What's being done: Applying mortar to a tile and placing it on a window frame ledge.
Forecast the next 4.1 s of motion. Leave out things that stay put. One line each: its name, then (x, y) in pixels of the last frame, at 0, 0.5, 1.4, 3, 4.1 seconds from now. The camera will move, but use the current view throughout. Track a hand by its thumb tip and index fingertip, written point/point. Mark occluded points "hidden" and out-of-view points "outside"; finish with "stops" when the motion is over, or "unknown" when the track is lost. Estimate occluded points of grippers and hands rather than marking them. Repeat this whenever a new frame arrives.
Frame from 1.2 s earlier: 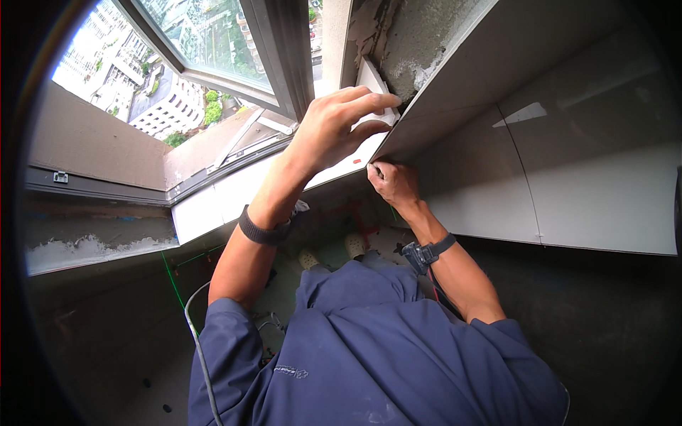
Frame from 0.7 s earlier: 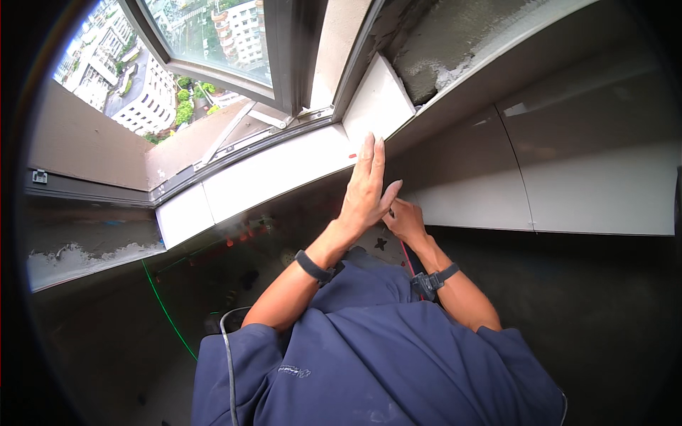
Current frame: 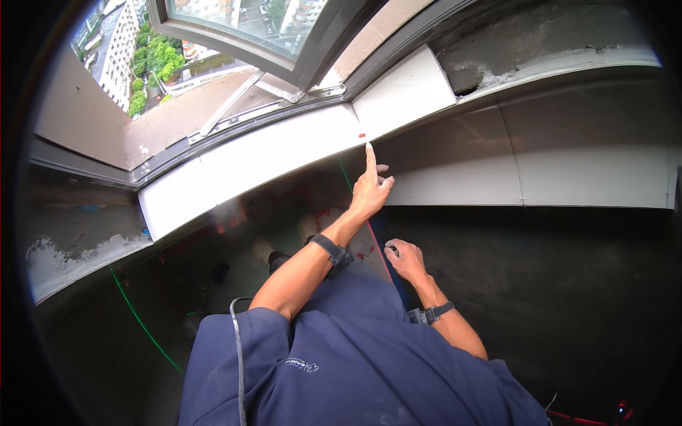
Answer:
left hand: (391, 181)/(362, 145) (399, 175)/(368, 142) (446, 165)/(425, 117) (389, 161)/(388, 140) (436, 106)/(429, 95)
right hand: (388, 250)/(388, 246) (389, 250)/(390, 244) (391, 256)/(393, 248) (376, 250)/(375, 241) (385, 260)/(384, 255)

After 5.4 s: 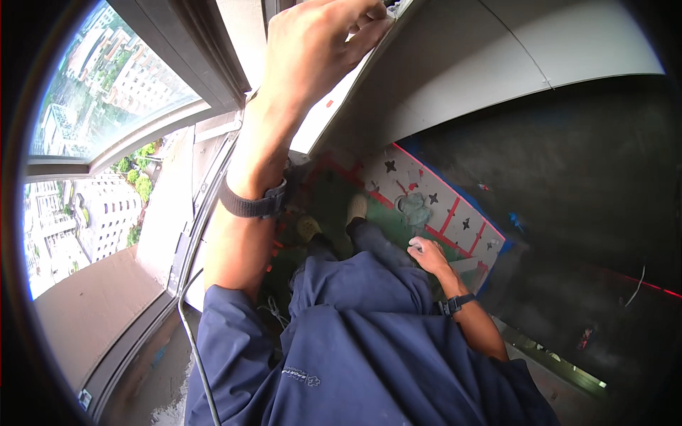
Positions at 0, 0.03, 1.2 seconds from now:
right hand: (410, 248)/(412, 242) (409, 249)/(412, 243) (427, 290)/(428, 289)

